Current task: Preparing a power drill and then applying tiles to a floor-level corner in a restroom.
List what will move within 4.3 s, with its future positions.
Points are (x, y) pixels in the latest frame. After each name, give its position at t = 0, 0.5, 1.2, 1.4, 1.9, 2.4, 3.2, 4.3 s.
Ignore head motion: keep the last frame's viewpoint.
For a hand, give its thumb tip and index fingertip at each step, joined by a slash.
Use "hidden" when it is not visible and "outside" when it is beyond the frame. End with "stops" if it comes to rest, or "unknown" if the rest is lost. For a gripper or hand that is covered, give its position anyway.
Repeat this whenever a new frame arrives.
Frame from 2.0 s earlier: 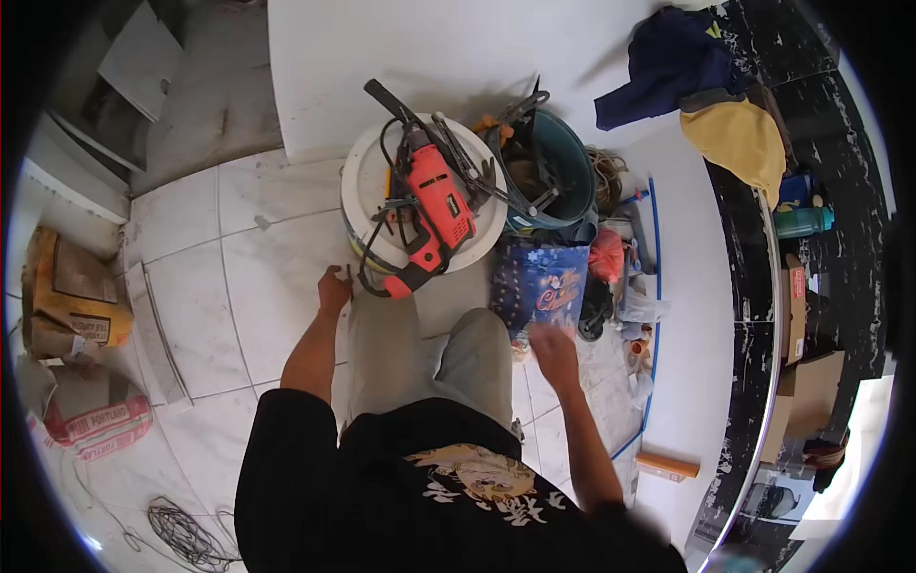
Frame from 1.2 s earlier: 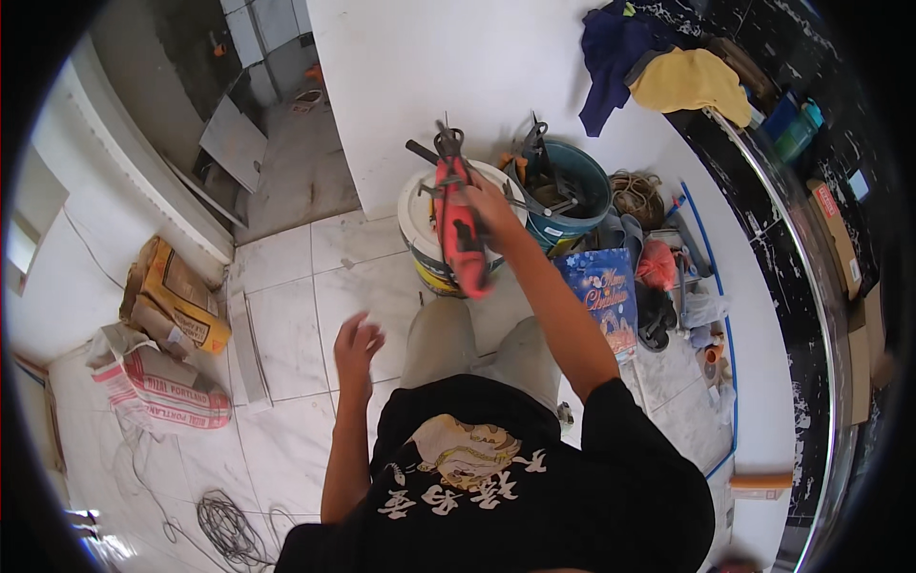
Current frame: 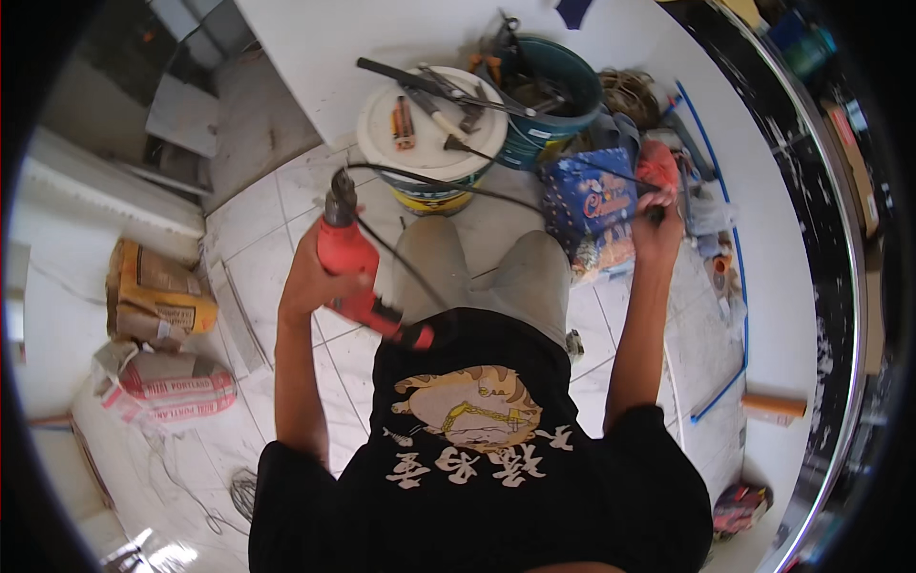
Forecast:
red corded power drill: (348, 265) (259, 270) (431, 266) (447, 268) (443, 276) (420, 294) (416, 291) (413, 292)
small thin drill bit: (275, 176) (240, 192) hidden hidden hidden hidden (379, 208) (382, 213)
metal chuck key: hidden hidden (503, 226) (474, 220) (454, 232) (437, 244) (432, 221) (410, 234)
left hand: (366, 280)/(358, 214) (277, 258)/(254, 228) (428, 239)/(450, 200) (454, 238)/(480, 209) (459, 266)/(464, 218) (425, 264)/(429, 251) (389, 240)/(393, 241) (370, 236)/(397, 239)
right hand: (672, 189)/(669, 187) (654, 152)/(651, 154) (540, 216)/(524, 206) (505, 215)/(488, 211) (639, 209)/(631, 195) (437, 254)/(431, 250) (437, 219)/(434, 231) (411, 237)/(413, 237)

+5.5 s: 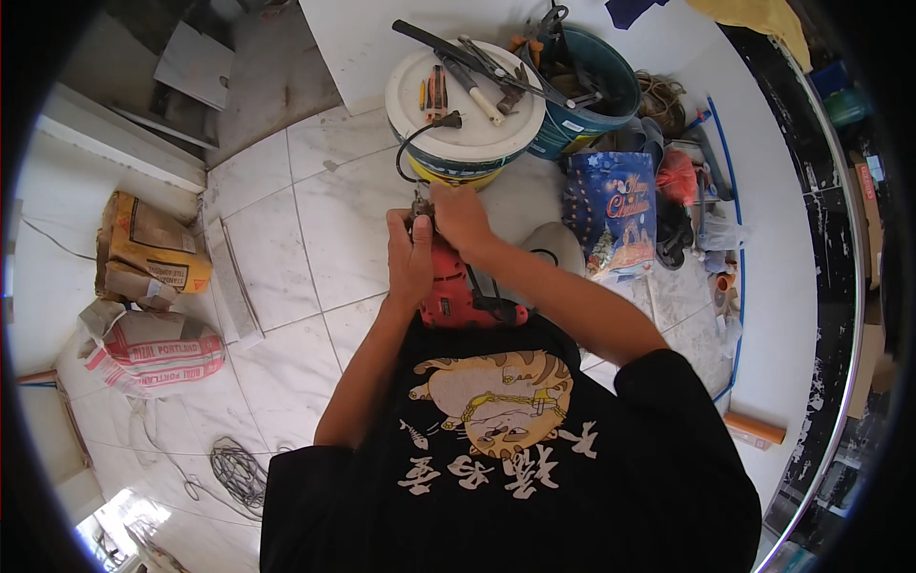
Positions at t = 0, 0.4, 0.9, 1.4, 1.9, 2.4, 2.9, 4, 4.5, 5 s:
red corded power drill: (444, 282) (432, 279) (433, 284) (437, 284) (442, 288) (438, 283) (439, 282) (447, 289) (473, 272) (471, 279)
large twist drill bit: hidden hidden hidden hidden hidden hidden hidden hidden (428, 202) (365, 194)
small thin drill bit: (418, 189) (399, 191) (405, 201) (412, 200) (417, 197) (406, 198) (411, 196) (422, 93) (421, 102) hidden
metal chuck key: hidden (422, 210) (485, 175) (456, 215) (439, 216) (430, 217) (459, 197) hidden hidden hidden
left hand: (424, 217)/(417, 217) (391, 217)/(414, 206) (396, 220)/(423, 209) (405, 230)/(430, 211) (423, 233)/(422, 213) (408, 223)/(414, 202) (409, 224)/(421, 199) (421, 102)/(414, 101) (425, 209)/(413, 215) (375, 203)/(373, 202)
right hand: (428, 181)/(437, 199) (429, 216)/(424, 214) (486, 182)/(480, 176) (456, 213)/(453, 217) (444, 208)/(445, 217) (436, 208)/(438, 207) (456, 204)/(459, 204) (428, 243)/(419, 239) (467, 230)/(461, 228) (462, 233)/(457, 239)

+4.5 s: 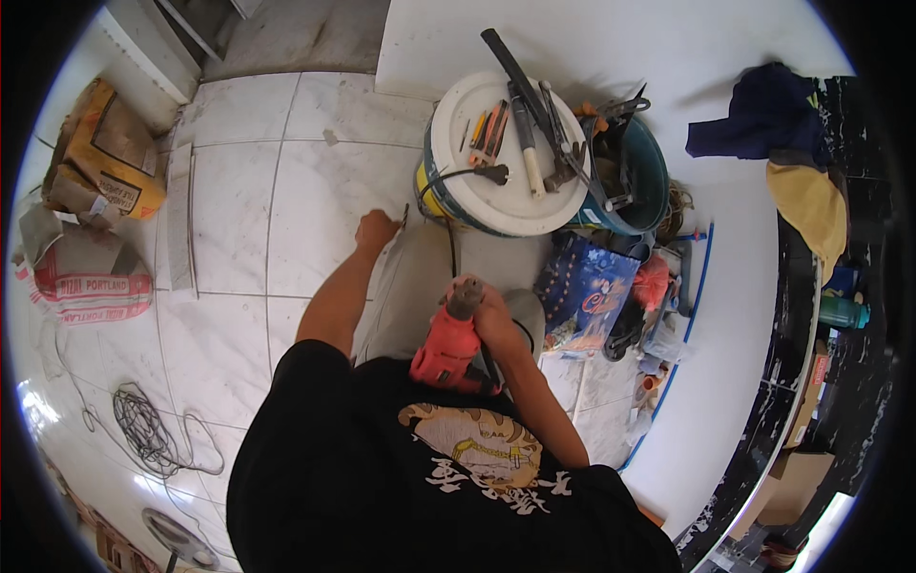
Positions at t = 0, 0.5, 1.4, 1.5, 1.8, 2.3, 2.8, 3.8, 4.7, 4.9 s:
red corded power drill: (449, 344) (444, 350) (418, 368) (418, 368) (415, 359) (422, 372) (423, 374) (416, 375) (412, 369) (418, 375)
large twist drill bit: (405, 216) (348, 192) (379, 300) (382, 300) (372, 293) (378, 300) (376, 303) (398, 273) (405, 272) (411, 254)
left hand: (400, 224)/(385, 224) (356, 207)/(353, 204) (420, 341)/(403, 294) (418, 340)/(402, 294) (387, 310)/(389, 291) (418, 347)/(399, 296) (414, 362)/(400, 302) (415, 299)/(428, 257) (412, 302)/(432, 272) (418, 332)/(417, 289)
right hand: (456, 298)/(451, 293) (451, 300)/(443, 303) (432, 310)/(422, 308) (432, 309)/(422, 308) (436, 307)/(422, 309) (446, 322)/(427, 316) (430, 328)/(425, 315) (427, 338)/(422, 334) (424, 323)/(419, 328) (432, 317)/(424, 322)

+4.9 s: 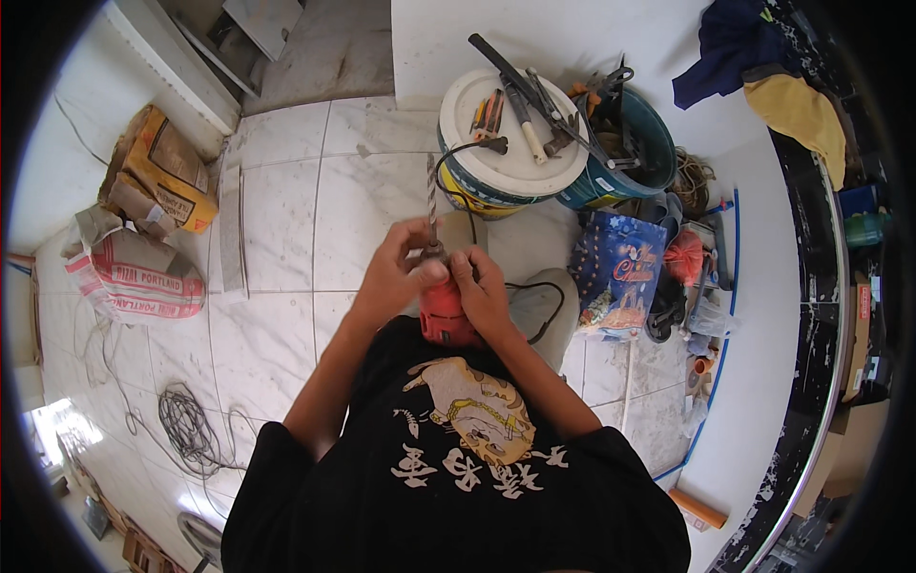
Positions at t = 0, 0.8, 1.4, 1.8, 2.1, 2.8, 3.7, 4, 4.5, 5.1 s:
large twist drill bit: (431, 198) (432, 194) (437, 189) (430, 193) (429, 188) (443, 212) (441, 201) (448, 209) (439, 200) (423, 189)
metal chuck key: hidden (455, 211) (449, 219) (470, 237) (455, 246) hidden (462, 262) (462, 256) (462, 247) (477, 246)
left hand: (435, 250)/(437, 224) (414, 234)/(441, 227) (424, 244)/(443, 223) (422, 245)/(439, 219) (427, 242)/(441, 216) (437, 238)/(454, 217) (445, 237)/(454, 249) (456, 242)/(455, 253) (449, 229)/(450, 241) (419, 239)/(440, 230)
right hand: (455, 258)/(450, 266) (453, 219)/(447, 215) (445, 212)/(443, 212) (476, 236)/(476, 237) (466, 252)/(463, 243) (479, 250)/(467, 249) (466, 257)/(481, 261) (470, 253)/(475, 265) (472, 233)/(465, 259) (481, 251)/(486, 245)

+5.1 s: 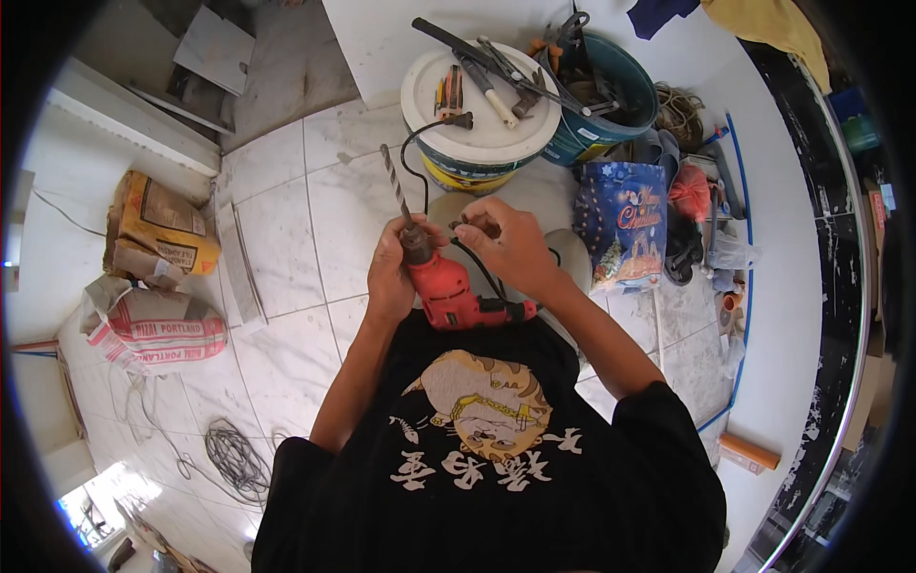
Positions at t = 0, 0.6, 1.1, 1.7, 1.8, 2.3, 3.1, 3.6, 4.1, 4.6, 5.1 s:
red corded power drill: (442, 288) (442, 286) (446, 295) (451, 305) (451, 303) (465, 314) (436, 318) (446, 325) (461, 321) (468, 325) (486, 321)
large twist drill bit: (394, 182) (398, 180) (411, 198) (411, 208) (414, 206) (440, 235) (362, 273) (378, 286) (409, 290) (440, 296) (480, 298)
metal chuck key: (459, 225) (438, 242) (442, 245) hidden hidden hidden hidden hidden hidden hidden hidden
left hand: (399, 231)/(421, 218) (398, 228)/(421, 213) (411, 232)/(423, 231) (436, 234)/(438, 240) (435, 235)/(435, 241) (454, 253)/(451, 254) (403, 262)/(405, 281) (419, 278)/(421, 292) (438, 276)/(434, 293) (448, 273)/(446, 292) (466, 278)/(464, 293)
right hand: (463, 229)/(469, 222) (449, 248)/(445, 240) (463, 251)/(452, 244) (452, 257)/(458, 248) (456, 258)/(463, 249) (467, 276)/(471, 271) (431, 301)/(443, 294) (446, 311)/(457, 304) (462, 300)/(468, 306) (475, 282)/(479, 299) (495, 276)/(493, 307)

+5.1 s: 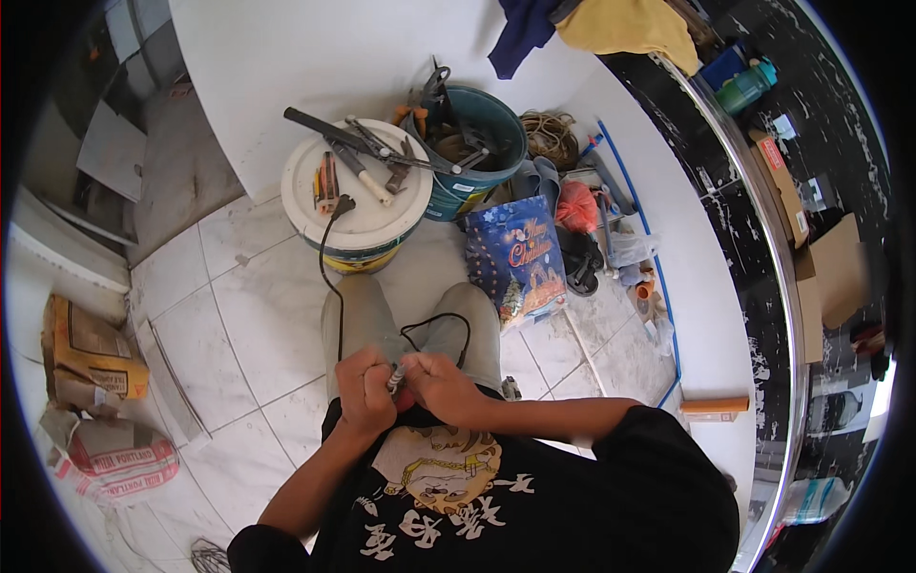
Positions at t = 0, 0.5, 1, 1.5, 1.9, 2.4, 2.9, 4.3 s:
red corded power drill: (405, 398) (367, 380) (362, 382) (361, 382) (354, 385) (359, 397) (349, 398) (380, 402)
large twist drill bit: (394, 380) (328, 315) (292, 314) (289, 316) (289, 323) (277, 358) (269, 365) (339, 397)
metal chuck key: hidden (391, 339) (354, 351) (346, 349) hidden hidden hidden hidden
left hand: (375, 365)/(378, 379) (342, 341)/(345, 345) (320, 364)/(328, 337) (315, 359)/(325, 332) (313, 358)/(324, 346) (298, 340)/(323, 363) (313, 357)/(321, 374) (344, 378)/(358, 386)
right hand: (401, 357)/(408, 384) (401, 316)/(402, 346) (367, 349)/(371, 351) (360, 354)/(358, 347) (351, 377)/(356, 364) (352, 395)/(361, 380) (346, 400)/(358, 386) (373, 389)/(383, 400)

